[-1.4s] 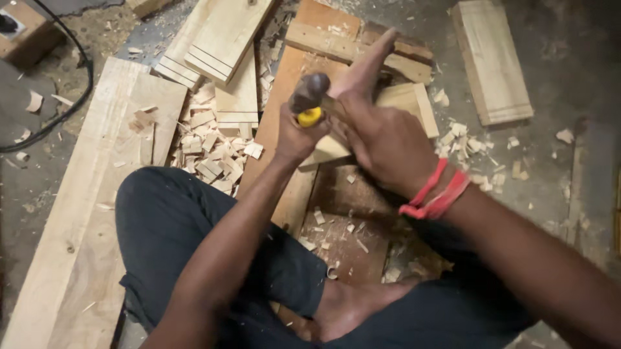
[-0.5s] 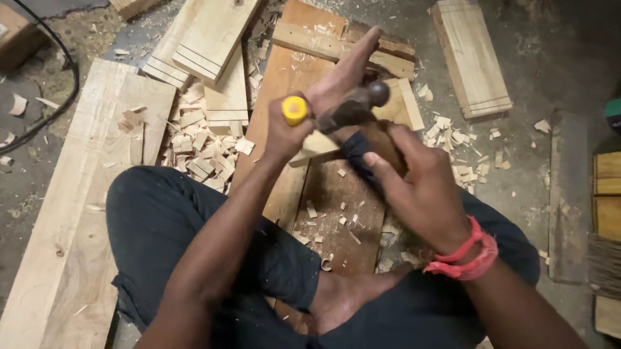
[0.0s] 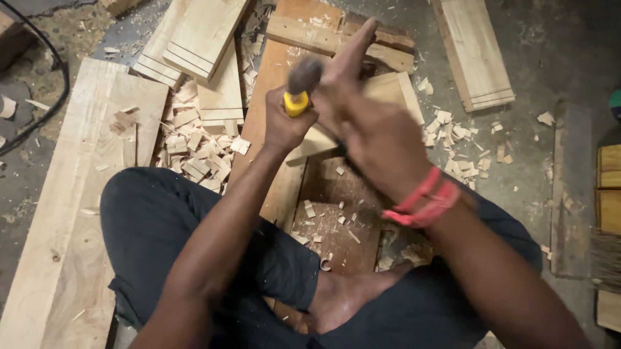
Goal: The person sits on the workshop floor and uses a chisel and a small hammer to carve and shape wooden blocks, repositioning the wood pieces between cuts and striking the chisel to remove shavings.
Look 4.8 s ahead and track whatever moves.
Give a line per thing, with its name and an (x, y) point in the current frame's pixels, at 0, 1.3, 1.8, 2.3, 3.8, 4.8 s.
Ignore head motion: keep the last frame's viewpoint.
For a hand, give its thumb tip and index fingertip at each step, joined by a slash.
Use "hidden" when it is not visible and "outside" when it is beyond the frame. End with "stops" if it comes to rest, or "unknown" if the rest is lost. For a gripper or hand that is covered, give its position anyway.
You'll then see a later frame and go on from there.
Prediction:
yellow-handled chisel: (296, 104) (277, 115) (282, 118) (286, 116) (287, 119) (287, 113)
wooden-handled ball-peen hammer: (332, 105) (310, 197) stops
left hand: (314, 110)/(307, 108) (258, 150)/(252, 124) (284, 109)/(295, 125) (288, 106)/(299, 123) (290, 108)/(302, 129) (290, 101)/(302, 124)
right hand: (344, 117)/(340, 76) (276, 128)/(284, 112) (282, 123)/(291, 110) (286, 118)/(294, 105) (288, 122)/(295, 110) (288, 117)/(294, 106)

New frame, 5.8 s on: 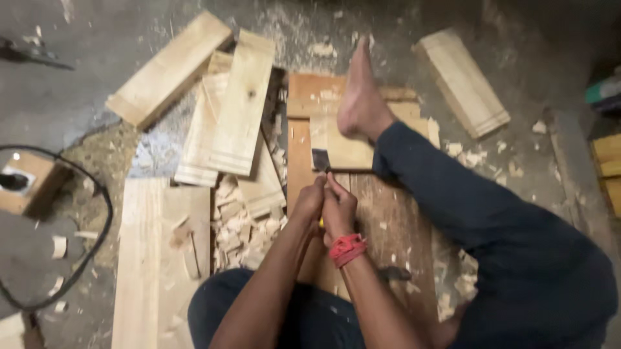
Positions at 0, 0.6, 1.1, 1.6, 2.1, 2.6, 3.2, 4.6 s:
yellow-handled chisel: (321, 182) (321, 171) (322, 177) (321, 150) (322, 168) (322, 174) (321, 168) (322, 160)
left hand: (322, 164)/(336, 178) (322, 159)/(336, 173) (322, 153)/(337, 164) (322, 135)/(341, 150) (324, 152)/(339, 165) (324, 146)/(338, 161) (324, 148)/(340, 161) (325, 142)/(338, 158)
right hand: (325, 181)/(325, 168) (325, 172)/(325, 161) (325, 169)/(324, 161) (328, 152)/(323, 152) (327, 161)/(326, 153) (328, 116)/(342, 88) (343, 65)/(359, 38) (336, 95)/(362, 37)

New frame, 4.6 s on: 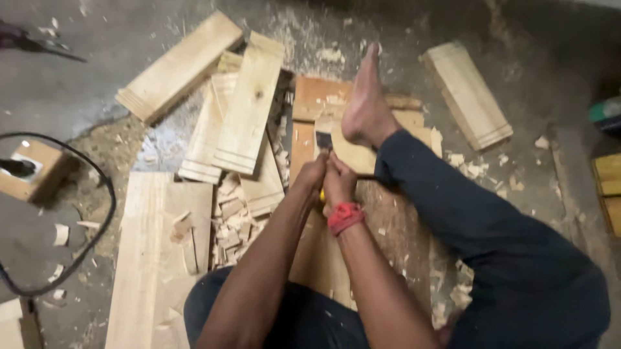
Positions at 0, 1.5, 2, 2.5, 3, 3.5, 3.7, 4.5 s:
yellow-handled chisel: (324, 164) (427, 302) (457, 342) (442, 347) outside outside (445, 348) (422, 329)
wooden block with notched ends: (374, 150) (371, 153) (363, 193) (367, 214) (387, 194) (382, 198) (379, 227) (381, 213)
left hand: (327, 146)/(339, 163) (363, 158)/(347, 112) (336, 218)/(323, 191) (335, 240)/(310, 205) (347, 216)/(334, 184) (369, 234)/(367, 173) (363, 259)/(362, 201) (349, 251)/(345, 199)
right hand: (342, 100)/(371, 45) (363, 95)/(384, 58) (391, 121)/(408, 76) outside outside outside outside outside/(434, 320)

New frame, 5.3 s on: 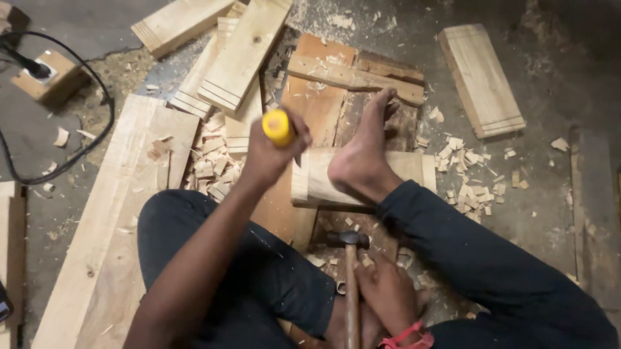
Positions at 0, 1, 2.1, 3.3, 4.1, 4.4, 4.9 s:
yellow-handled chisel: (278, 129) (294, 119) (287, 117) (305, 118) (306, 115) (314, 114) (307, 105)
wooden-handled ball-peen hammer: (351, 281) (353, 275) (355, 275) (361, 284) (364, 114) (407, 113) (376, 132)
left hand: (312, 144)/(303, 137) (317, 123)/(307, 127) (309, 122)/(301, 124) (323, 127)/(313, 127) (328, 125)/(319, 122) (333, 126)/(324, 124) (329, 115)/(318, 120)
right hand: (344, 139)/(385, 99) (331, 146)/(387, 96) (327, 135)/(382, 95) (338, 234)/(341, 228) (363, 136)/(370, 113) (379, 122)/(383, 108) (370, 148)/(372, 111)

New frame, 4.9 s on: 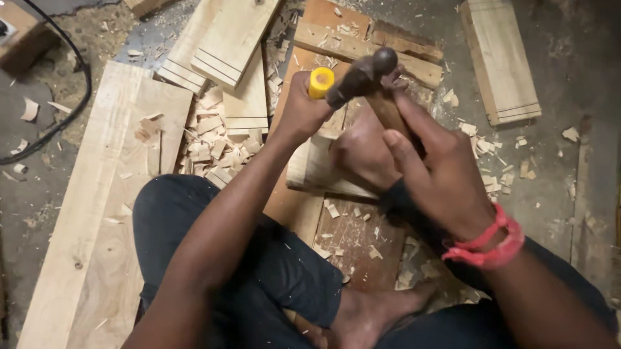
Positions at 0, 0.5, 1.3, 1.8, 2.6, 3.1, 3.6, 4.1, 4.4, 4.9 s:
yellow-handled chisel: (320, 84) (318, 100) (320, 98) (319, 114) (319, 115) (321, 124) (317, 113) (316, 131) (320, 132) (314, 131)
wooden-handled ball-peen hammer: (388, 114) (400, 121) (393, 119) (466, 94) (404, 146) (528, 208) (390, 146) (409, 166) (517, 208) (406, 169)
left hand: (344, 97)/(331, 102) (342, 113)/(334, 114) (341, 117)/(334, 115) (339, 128)/(330, 129) (337, 128)/(329, 130) (338, 140)/(329, 141) (337, 134)/(329, 133) (334, 144)/(326, 144) stops
right hand: (399, 143)/(404, 99) (406, 148)/(414, 101) (393, 136)/(398, 92) (380, 135)/(453, 54) (404, 170)/(411, 129) (446, 142)/(458, 96) (386, 168)/(392, 121) (405, 194)/(413, 144) (461, 151)/(474, 118) (397, 194)/(412, 188)

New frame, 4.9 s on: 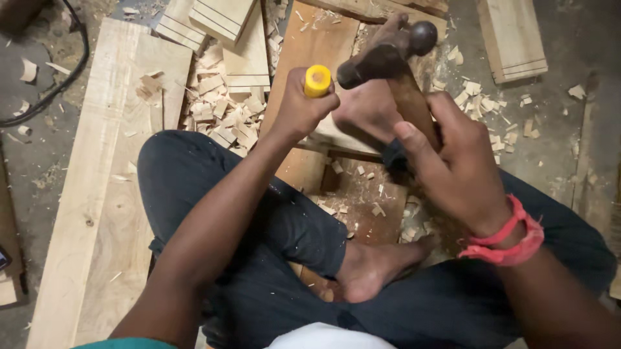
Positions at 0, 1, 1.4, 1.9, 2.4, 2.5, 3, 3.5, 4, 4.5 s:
yellow-handled chisel: (316, 83) (303, 119) (309, 36) (314, 41) (319, 33) (324, 41) (321, 46) (324, 45) (326, 46) (320, 29)
wooden-handled ball-peen hammer: (411, 105) (405, 161) (393, 206) (394, 201) (393, 197) (395, 183) (368, 30) (462, 3) outside (441, 100)
left hand: (335, 98)/(328, 98) (322, 128)/(315, 127) (333, 50)/(325, 50) (336, 57)/(328, 56) (341, 49)/(333, 50) (344, 54)/(335, 54) (339, 61)/(333, 57) (341, 60)/(333, 55) (345, 66)/(337, 59) (343, 40)/(336, 44)
right hand: (402, 129)/(417, 126) (392, 171)/(395, 168) (389, 221)/(384, 221) (389, 216)/(382, 218) (387, 211)/(382, 209) (388, 199)/(386, 189) (385, 51)/outside (365, 97)/outside (356, 87)/(400, 10) (440, 132)/(451, 78)

